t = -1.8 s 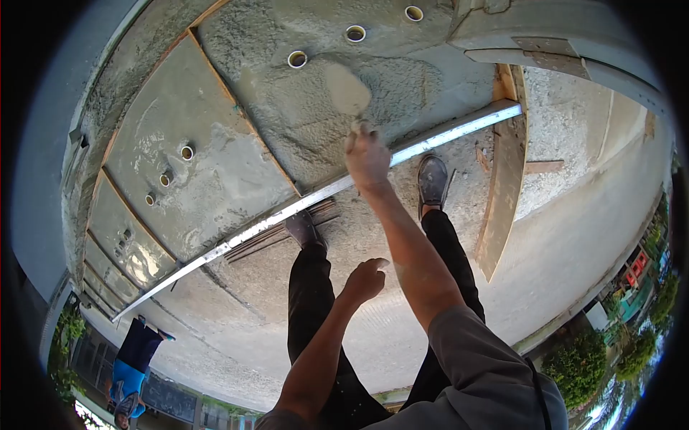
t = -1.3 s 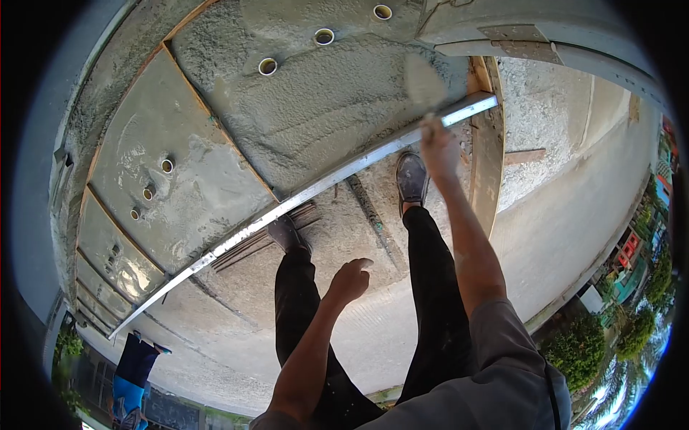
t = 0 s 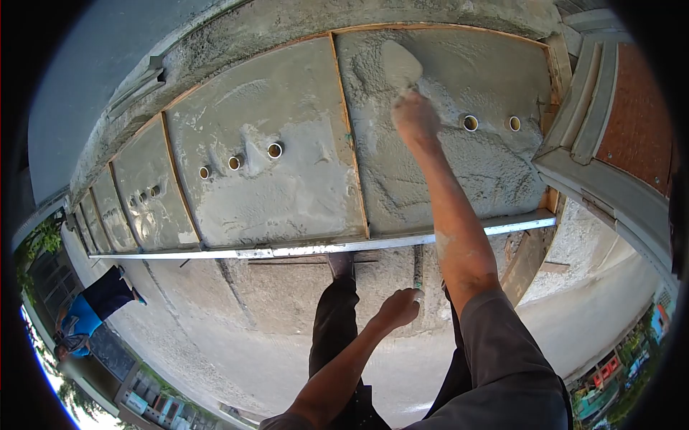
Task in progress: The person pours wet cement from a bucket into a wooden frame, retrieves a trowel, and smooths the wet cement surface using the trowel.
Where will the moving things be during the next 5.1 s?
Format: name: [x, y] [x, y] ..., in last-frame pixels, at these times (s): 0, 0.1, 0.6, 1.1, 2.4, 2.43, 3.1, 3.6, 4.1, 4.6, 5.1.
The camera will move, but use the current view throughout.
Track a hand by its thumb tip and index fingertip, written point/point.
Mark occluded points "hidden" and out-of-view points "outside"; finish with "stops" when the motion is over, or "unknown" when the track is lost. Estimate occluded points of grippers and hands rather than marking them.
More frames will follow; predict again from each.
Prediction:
pointed cement trowel: [403, 69] [373, 67] [463, 68] [451, 63] [531, 93] [534, 99] [519, 82] [492, 89] [450, 64] [369, 75] [390, 122]
left hand: [413, 303]/[421, 296] [412, 303]/[421, 295] [407, 300]/[417, 290] [412, 296]/[419, 288] [416, 289]/[423, 282] [416, 289]/[423, 283] [415, 293]/[421, 286] [410, 292]/[418, 285] [412, 291]/[420, 283] [412, 296]/[418, 289] [412, 300]/[420, 290]
right hand: [398, 99]/[402, 98] [372, 95]/[376, 93] [453, 94]/[456, 95] [446, 89]/[446, 87] [517, 101]/[521, 103] [518, 107]/[521, 110] [509, 96]/[505, 101] [496, 115]/[495, 109] [457, 89]/[459, 90] [385, 76]/[398, 86] [419, 134]/[428, 146]

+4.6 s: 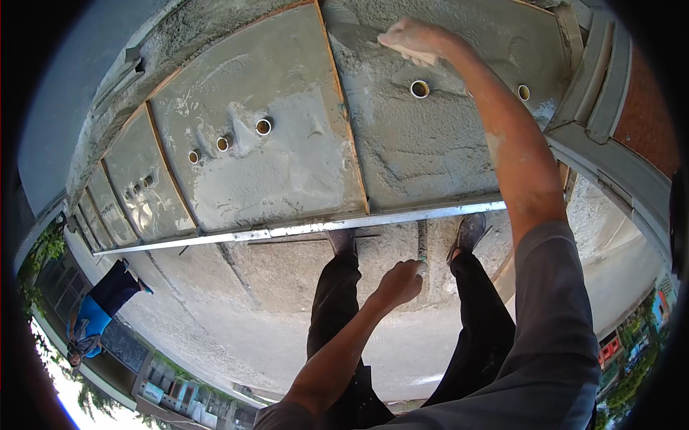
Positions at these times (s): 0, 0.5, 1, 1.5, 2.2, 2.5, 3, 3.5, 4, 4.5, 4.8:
pointed cement trowel: [361, 39] [386, 89] [390, 117] [422, 144] [513, 133] [510, 108] [521, 172] [530, 167] [539, 174] [518, 115] [521, 75]
left hand: [415, 277]/[423, 269] [416, 281]/[424, 270] [414, 288]/[423, 278] [412, 292]/[420, 282] [417, 294]/[422, 286] [416, 294]/[421, 285] [594, 255]/[608, 222] [601, 247]/[626, 214] [437, 281]/[441, 251] [403, 273]/[403, 256] [404, 272]/[406, 256]
right hand: [379, 38]/[394, 49] [420, 101]/[430, 114] [412, 136]/[415, 137] [433, 178]/[436, 170] [504, 161]/[502, 162] [507, 132]/[504, 135] [517, 194]/[517, 193] [521, 195]/[525, 186] [532, 191]/[530, 192] [504, 145]/[502, 145] [510, 94]/[509, 95]

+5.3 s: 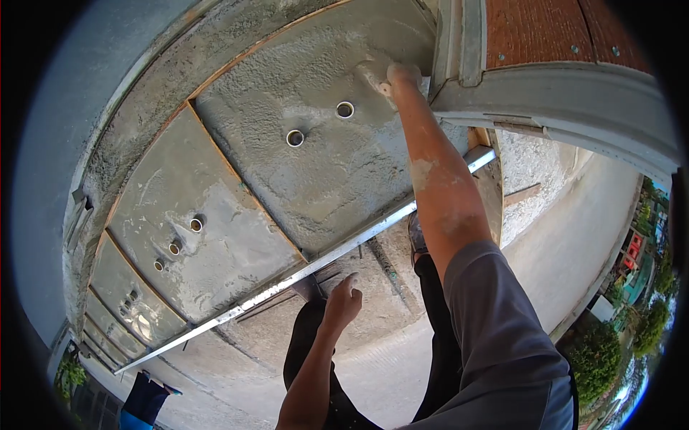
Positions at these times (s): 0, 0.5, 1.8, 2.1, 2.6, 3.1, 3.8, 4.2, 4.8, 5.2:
pointed cement trowel: [379, 71] [370, 29] [393, 30] [416, 75] [416, 127] [444, 145] [466, 150] [466, 152] [462, 150] [468, 150]
left hand: [355, 290]/[356, 274] [357, 290]/[357, 274] [352, 287]/[354, 270] [355, 289]/[358, 273] [362, 294]/[364, 277] [370, 299]/[373, 283] [379, 303]/[382, 287] stops
right hand: [377, 73]/[387, 71] [364, 55]/[377, 45] [381, 38]/[378, 44] [403, 87]/[399, 91] [421, 127]/[418, 128] [440, 154]/[437, 155] [449, 174]/[444, 178] [453, 172]/[445, 175] [454, 162]/[442, 166] [456, 169]/[445, 174]

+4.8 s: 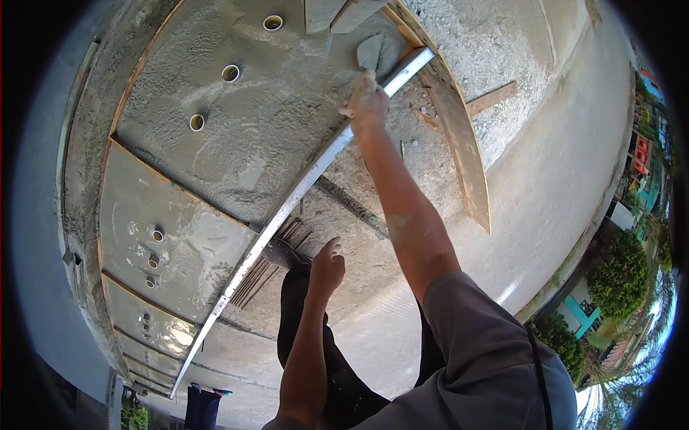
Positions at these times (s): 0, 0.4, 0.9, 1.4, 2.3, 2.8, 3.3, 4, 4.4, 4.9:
pointed cement trowel: [370, 56] [375, 53] [260, 139] [236, 185] [248, 158] [244, 188] [255, 169] [246, 165] [317, 107] [301, 95]
left hand: [336, 257]/[337, 239] [336, 260]/[337, 242] [335, 263]/[335, 245] [334, 271]/[333, 251] [346, 272]/[343, 254] [346, 274]/[345, 255] [342, 276]/[341, 258] [344, 275]/[342, 256] [348, 273]/[347, 256] [349, 270]/[348, 253]
right hand: [365, 73]/[354, 83] [368, 80]/[359, 91] [280, 182]/[286, 171] [273, 197]/[275, 187] [274, 143]/[266, 129] [284, 193]/[279, 183] [294, 189]/[294, 178] [279, 191]/[280, 180] [334, 148]/[337, 140] [324, 133]/[330, 127]

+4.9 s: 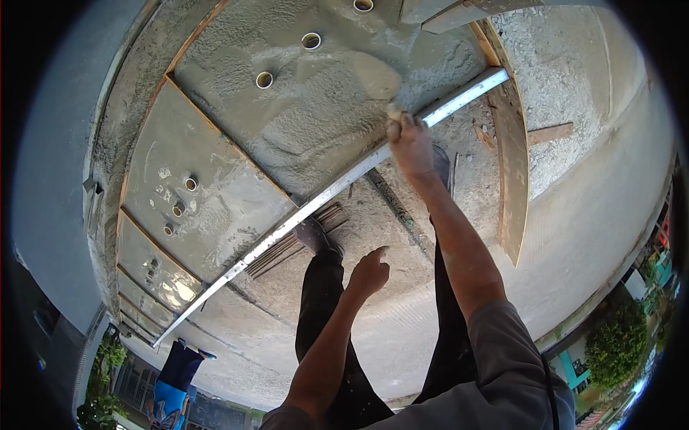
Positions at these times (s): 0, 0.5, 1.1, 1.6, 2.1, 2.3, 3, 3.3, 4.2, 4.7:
pointed cement trowel: [378, 81] [399, 93] [466, 58] [454, 62] [455, 66] [460, 70] [415, 70] [414, 66] [445, 48] [469, 55]
left hand: [383, 265]/[385, 249] [384, 263]/[387, 246] [385, 261]/[390, 245] [385, 260]/[389, 243] [385, 259]/[390, 243] [386, 259]/[391, 243] [384, 256]/[388, 239] [365, 263]/[370, 245] [349, 276]/[363, 253] [362, 287]/[366, 267]
right hand: [393, 124]/[399, 119] [429, 133]/[433, 125] [473, 93]/[475, 101] [464, 85]/[462, 103] [453, 83]/[448, 104] [458, 92]/[448, 110] [431, 92]/[437, 107] [432, 91]/[436, 104] [460, 68]/[466, 67] [484, 62]/[490, 70]

